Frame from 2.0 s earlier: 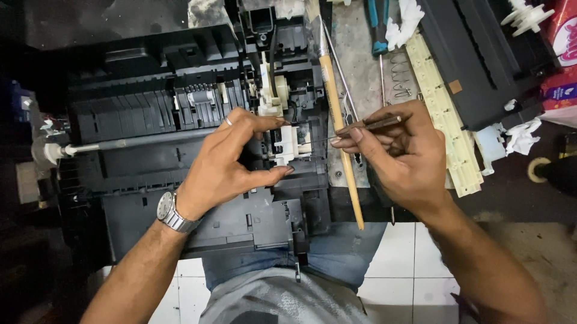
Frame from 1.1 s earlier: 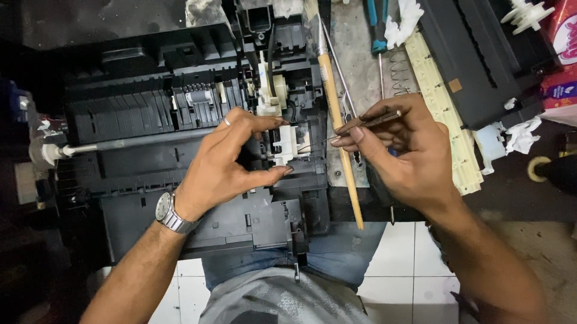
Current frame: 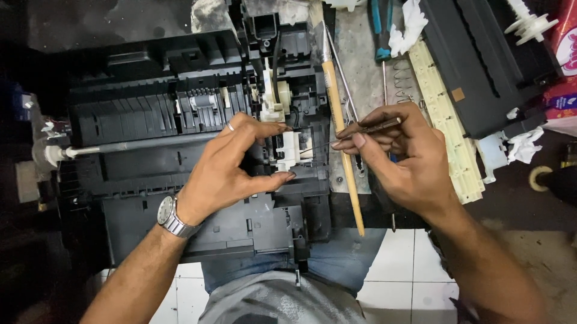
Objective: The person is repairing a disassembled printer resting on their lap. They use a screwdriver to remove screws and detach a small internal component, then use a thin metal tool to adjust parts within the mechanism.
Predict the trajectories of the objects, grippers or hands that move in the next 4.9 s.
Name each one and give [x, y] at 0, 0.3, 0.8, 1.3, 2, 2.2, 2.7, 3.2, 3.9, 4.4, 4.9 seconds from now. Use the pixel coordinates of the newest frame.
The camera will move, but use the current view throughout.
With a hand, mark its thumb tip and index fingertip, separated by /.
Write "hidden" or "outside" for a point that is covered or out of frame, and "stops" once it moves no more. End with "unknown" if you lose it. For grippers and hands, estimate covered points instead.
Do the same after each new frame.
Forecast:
thin metal hook tool: [351, 134] [352, 135] [357, 136] [364, 138] [377, 143] [379, 144] [378, 143] [372, 143] [374, 146] [378, 142] [377, 136]
left hand: [290, 179]/[278, 135] [290, 180]/[278, 134] [292, 180]/[278, 136] [296, 179]/[289, 131] [300, 177]/[300, 130] stops
right hand: [357, 139]/[362, 124] [357, 140]/[365, 126] [361, 141]/[370, 125] [376, 140]/[384, 128] [393, 145]/[404, 134] [395, 146]/[408, 138] [394, 146]/[404, 137] [384, 146]/[398, 133] [388, 148]/[400, 137] [397, 138]/[406, 135] [395, 128]/[407, 122]

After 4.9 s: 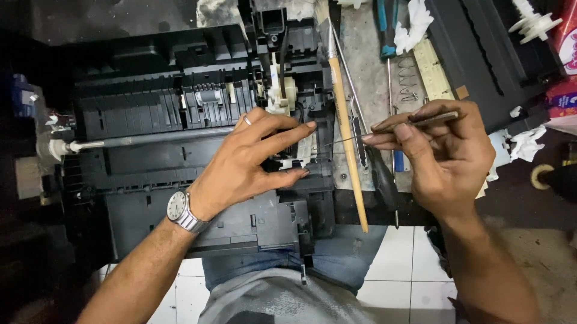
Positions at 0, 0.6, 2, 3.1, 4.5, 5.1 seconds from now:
thin metal hook tool: [384, 131] [377, 118] [360, 95] [364, 93] hidden hidden
white plastic capping assembly with black pad: [300, 149] [299, 150] [296, 152] [298, 152] [293, 155] [285, 158]
right hand: [403, 124]/[415, 118] [395, 104]/[408, 100] [371, 80]/[380, 70] [368, 91]/[365, 63] [392, 140]/[397, 113] [290, 152]/[317, 165]

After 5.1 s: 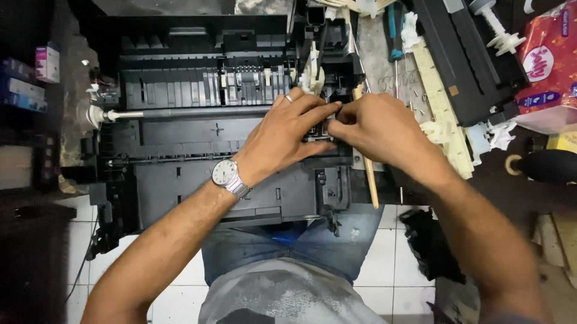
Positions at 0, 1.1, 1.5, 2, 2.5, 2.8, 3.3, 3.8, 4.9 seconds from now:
white plastic capping assembly with black pad: [318, 131] [325, 123] [324, 122] [320, 122] [328, 119] [328, 120] [326, 120] [327, 121] [319, 121]
left hand: [332, 147]/[339, 108] [313, 135]/[331, 104] [314, 133]/[332, 102] [303, 126]/[300, 126] [310, 119]/[305, 121] [312, 118]/[308, 122] [315, 118]/[313, 114] [315, 116]/[320, 114] [304, 153]/[294, 151]
right hand: [325, 124]/[344, 140] [332, 124]/[344, 130] [330, 124]/[342, 130] [331, 123]/[344, 125] [346, 122]/[359, 110] [347, 122]/[348, 98] [341, 128]/[334, 114] [342, 130]/[336, 122] [369, 135]/[364, 126]

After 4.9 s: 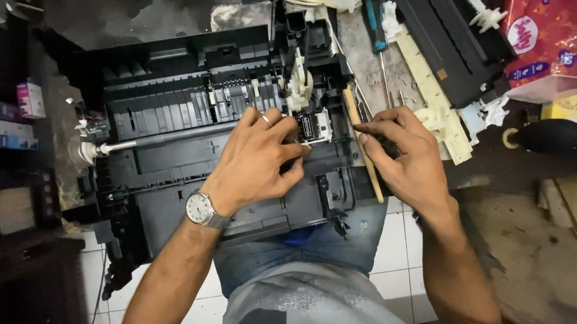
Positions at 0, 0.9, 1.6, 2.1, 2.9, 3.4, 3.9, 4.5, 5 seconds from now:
left hand: [303, 162]/[293, 160] [288, 136]/[299, 125] [272, 122]/[288, 115] [297, 148]/[300, 124] [307, 156]/[296, 145] [311, 158]/[299, 144] [308, 154]/[302, 147] [306, 155]/[303, 135] [305, 156]/[302, 131]
right hand: [365, 134]/[359, 126] [341, 123]/[347, 99] [333, 161]/[318, 148] [351, 142]/[337, 134] [318, 126]/[348, 115] [336, 122]/[346, 115] [339, 121]/[348, 114] [327, 119]/[348, 114] [330, 126]/[347, 113]

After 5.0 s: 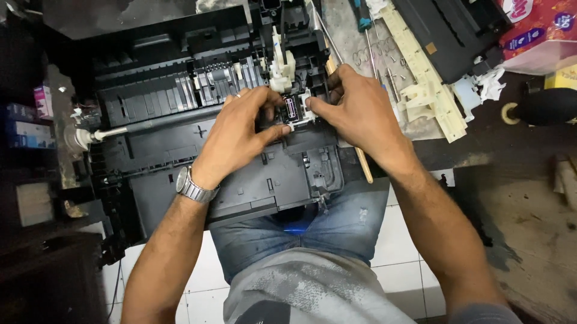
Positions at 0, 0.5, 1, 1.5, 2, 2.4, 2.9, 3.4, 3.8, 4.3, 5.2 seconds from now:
left hand: [286, 133]/[281, 108] [283, 112]/[283, 106] [279, 120]/[288, 111] [279, 132]/[300, 113] [268, 98]/[261, 92] [289, 123]/[261, 117] [282, 109]/[264, 110] stops
right hand: [310, 103]/[329, 90] [319, 100]/[330, 95] [306, 98]/[328, 92] [320, 90]/[334, 88] [475, 110]/[472, 139] [429, 87]/[439, 80] [406, 69]/[411, 59] [404, 60]/[402, 53] [404, 62]/[403, 50] [415, 67]/[408, 47] [401, 59]/[407, 45]

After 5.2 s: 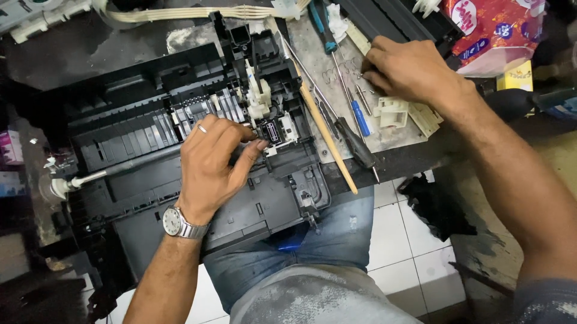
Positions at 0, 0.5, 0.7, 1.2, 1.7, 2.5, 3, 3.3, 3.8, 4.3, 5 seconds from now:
thin metal hook tool: [359, 91] [359, 91] [359, 91] [359, 91] [359, 91] [362, 89] [364, 87] [381, 55] [373, 135] [363, 137] [368, 139]
tiny metal spring: hidden hidden hidden [280, 137] [295, 140] [285, 130] [285, 134] [282, 131] [276, 130] [281, 134] [282, 137]
left hand: [265, 140]/[248, 143] [273, 143]/[266, 148] [292, 153]/[285, 136] [270, 137]/[273, 136] [281, 144]/[284, 141] [278, 138]/[281, 136] [279, 138]/[282, 136] [276, 137]/[278, 133] [271, 135]/[271, 130] [275, 137]/[276, 131] [280, 142]/[280, 128]
right hand: [368, 76]/[371, 63] [392, 78]/[394, 66] [335, 132]/[335, 119] [289, 138]/[289, 132] [310, 138]/[311, 135] [358, 94]/[365, 86] [364, 98]/[377, 96] [388, 78]/[398, 71] [412, 140]/[419, 136] [401, 135]/[402, 139] [407, 138]/[410, 137]

